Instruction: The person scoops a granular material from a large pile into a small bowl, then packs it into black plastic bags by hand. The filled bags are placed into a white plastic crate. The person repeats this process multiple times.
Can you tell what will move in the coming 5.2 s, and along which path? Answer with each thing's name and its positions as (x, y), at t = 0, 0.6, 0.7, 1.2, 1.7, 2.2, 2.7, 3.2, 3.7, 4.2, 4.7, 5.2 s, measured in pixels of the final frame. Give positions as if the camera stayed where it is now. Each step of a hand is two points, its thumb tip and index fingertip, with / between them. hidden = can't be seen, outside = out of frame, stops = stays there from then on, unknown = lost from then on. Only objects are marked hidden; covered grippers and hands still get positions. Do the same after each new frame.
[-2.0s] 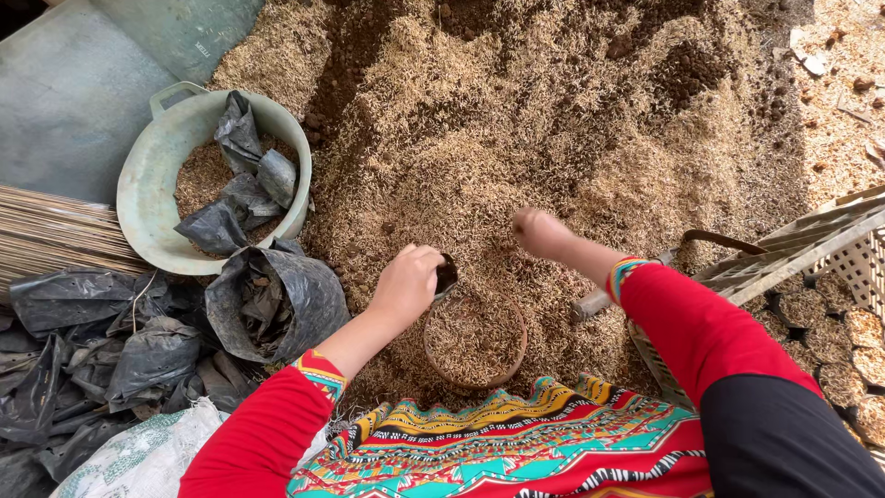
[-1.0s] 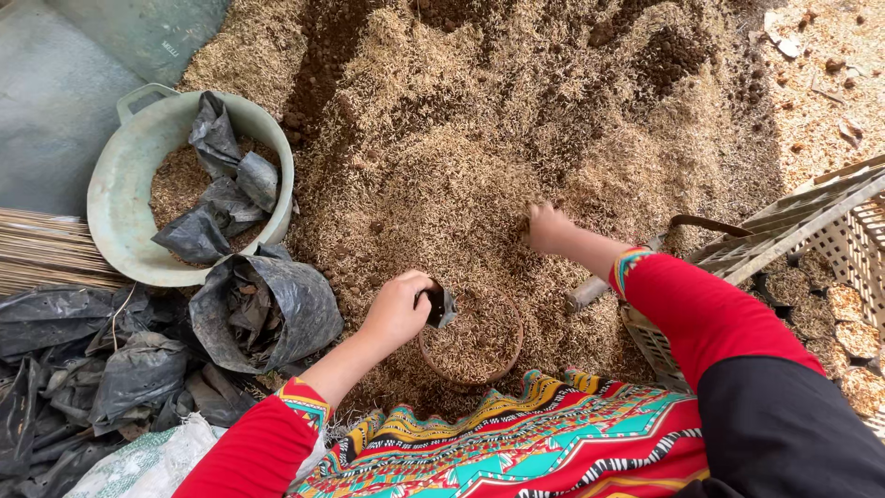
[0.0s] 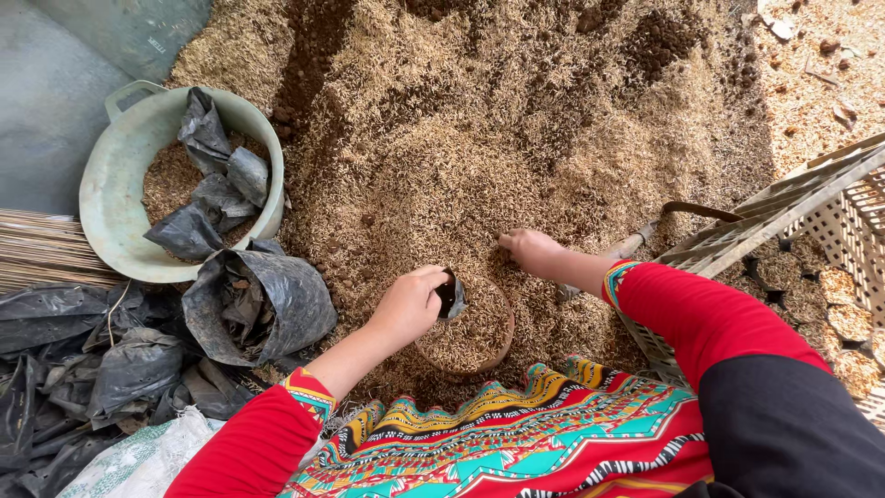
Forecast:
right hand: (515, 250)/(499, 242) (507, 249)/(509, 243) (514, 230)/(519, 236) (525, 247)/(523, 246) (510, 227)/(516, 230) (539, 214)/(523, 205) (479, 221)/(488, 192) (467, 241)/(460, 229) (468, 289)/(445, 262) (507, 235)/(513, 213) (452, 225)/(442, 219) (486, 192)/(482, 193)

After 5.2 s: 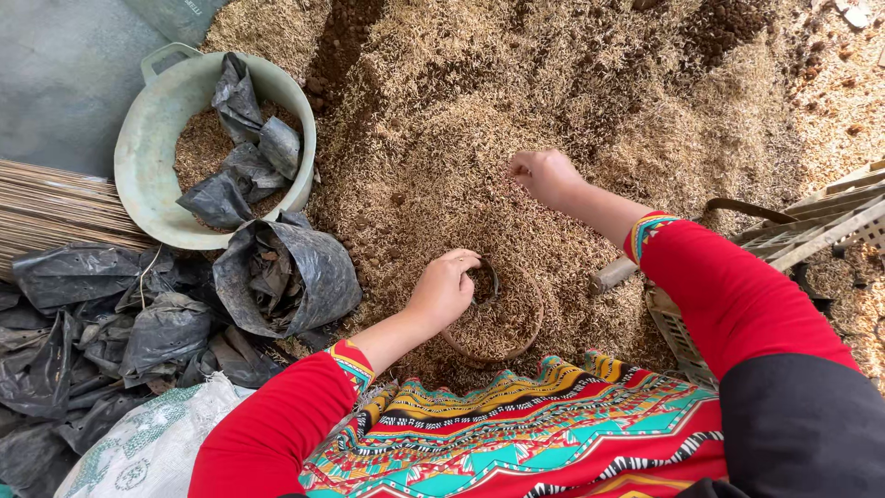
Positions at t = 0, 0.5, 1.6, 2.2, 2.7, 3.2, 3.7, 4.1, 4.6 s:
small black plastic seedling bag: (481, 284) (481, 275) (469, 272) (481, 283) (480, 278) (466, 270) (477, 275) (478, 277) (472, 265)
left hand: (463, 276)/(478, 265) (465, 273)/(475, 255) (463, 270)/(469, 262) (463, 278)/(470, 273) (462, 277)/(475, 259) (461, 282)/(465, 271) (463, 279)/(469, 266) (463, 302)/(471, 289) (465, 261)/(460, 257)
right hand: (522, 178)/(518, 178) (607, 171)/(603, 166) (493, 275)/(478, 257) (516, 216)/(513, 215) (493, 248)/(490, 232) (492, 276)/(463, 252) (506, 213)/(494, 200) (499, 247)/(496, 233) (480, 272)/(464, 252)

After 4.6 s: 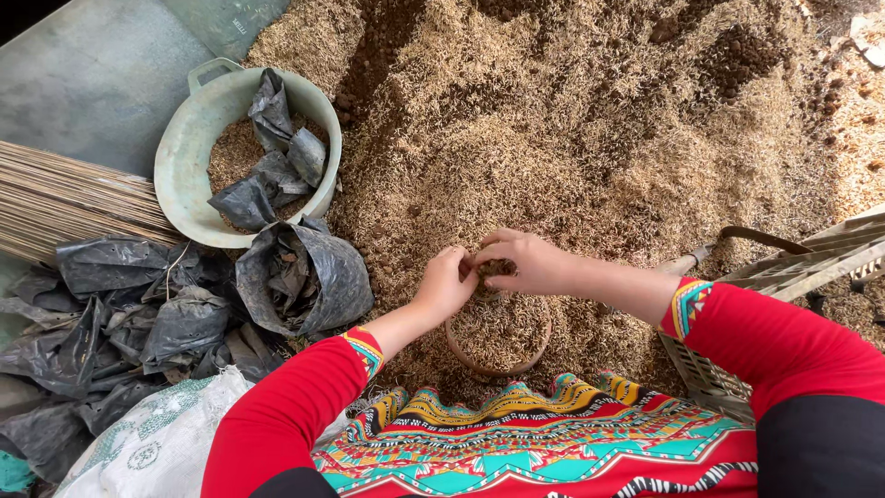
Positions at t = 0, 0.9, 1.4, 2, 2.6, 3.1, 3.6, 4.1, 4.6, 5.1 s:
small black plastic seedling bag: (484, 277) (483, 290) (481, 288) (485, 286) (485, 290) (485, 289) (485, 291) (482, 292) (484, 292) (495, 303)
left hand: (477, 272)/(472, 268) (472, 282)/(463, 275) (479, 293)/(479, 310) (479, 301)/(491, 311) (472, 283)/(467, 294) (474, 280)/(478, 290) (474, 281)/(475, 292) (473, 284)/(472, 296) (477, 284)/(473, 298) (481, 289)/(484, 306)
right hand: (491, 283)/(476, 262) (523, 323)/(507, 297) (503, 284)/(488, 262) (512, 245)/(486, 248) (515, 267)/(505, 257) (481, 281)/(478, 272) (478, 276)/(478, 263) (485, 261)/(486, 254) (820, 177)/(796, 126) (519, 302)/(504, 284)

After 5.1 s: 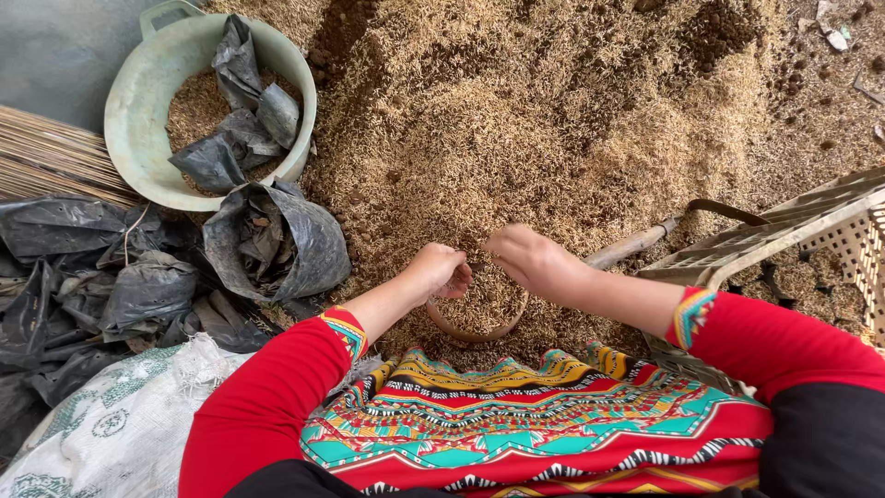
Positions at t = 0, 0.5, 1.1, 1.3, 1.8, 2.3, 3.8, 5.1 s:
left hand: (464, 256)/(467, 273) (464, 261)/(468, 277) (460, 238)/(452, 243) (458, 242)/(446, 252) (453, 247)/(447, 259) (462, 279)/(465, 256) (462, 253)/(447, 263) (459, 255)/(456, 264)
right hand: (503, 266)/(489, 248) (507, 247)/(478, 244) (514, 269)/(505, 267) (490, 248)/(475, 233) (492, 270)/(462, 254) (494, 230)/(483, 216) (497, 273)/(471, 260) (476, 264)/(463, 247)

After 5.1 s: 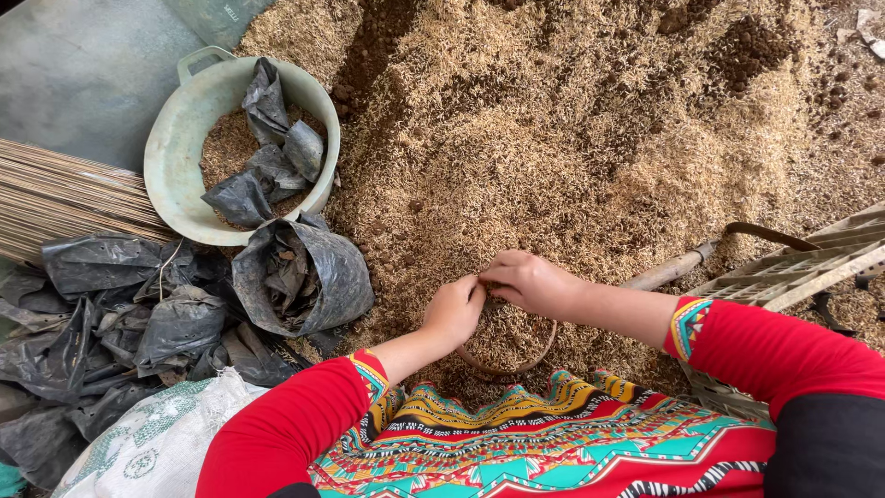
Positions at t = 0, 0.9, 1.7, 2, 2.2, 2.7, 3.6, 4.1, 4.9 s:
small black plastic seedling bag: (494, 297) (496, 289) (501, 296) (497, 294) (506, 285) outside outside outside outside
left hand: (481, 287)/(479, 294) (481, 275)/(463, 300) (488, 281)/(469, 305) (483, 281)/(473, 301) (491, 265)/(483, 291) (541, 264)/(538, 255) (511, 308)/(508, 300) (493, 298)/(485, 288) (468, 297)/(462, 288)
right hand: (499, 297)/(486, 279) (503, 278)/(498, 261) (493, 276)/(491, 266) (491, 272)/(488, 265) (505, 266)/(513, 279) outside outside outside outside

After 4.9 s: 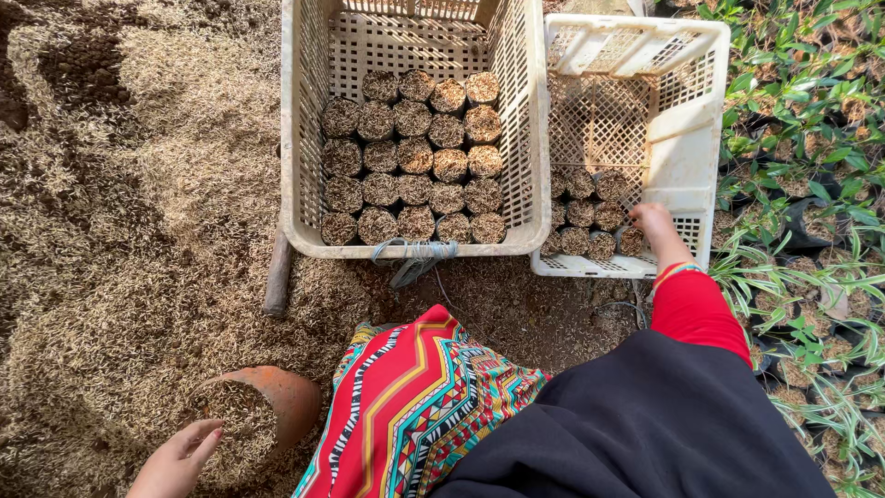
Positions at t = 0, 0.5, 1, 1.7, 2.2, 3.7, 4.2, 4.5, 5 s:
small black plastic seedling bag: hidden hidden hidden hidden hidden (59, 463) (81, 470) (104, 457) (105, 447)
left hand: (219, 432)/(222, 425) (220, 434)/(223, 428) (200, 438)/(200, 448) outside outside (39, 485)/(52, 493) (62, 472)/(81, 472) (83, 466)/(91, 474) (109, 481)/(81, 485)
right hand: (626, 204)/(623, 204) (624, 170)/(627, 178) (658, 152)/(665, 154) outside outside (81, 439)/(62, 430) (101, 478)/(87, 463) (91, 447)/(97, 440) (114, 416)/(94, 424)

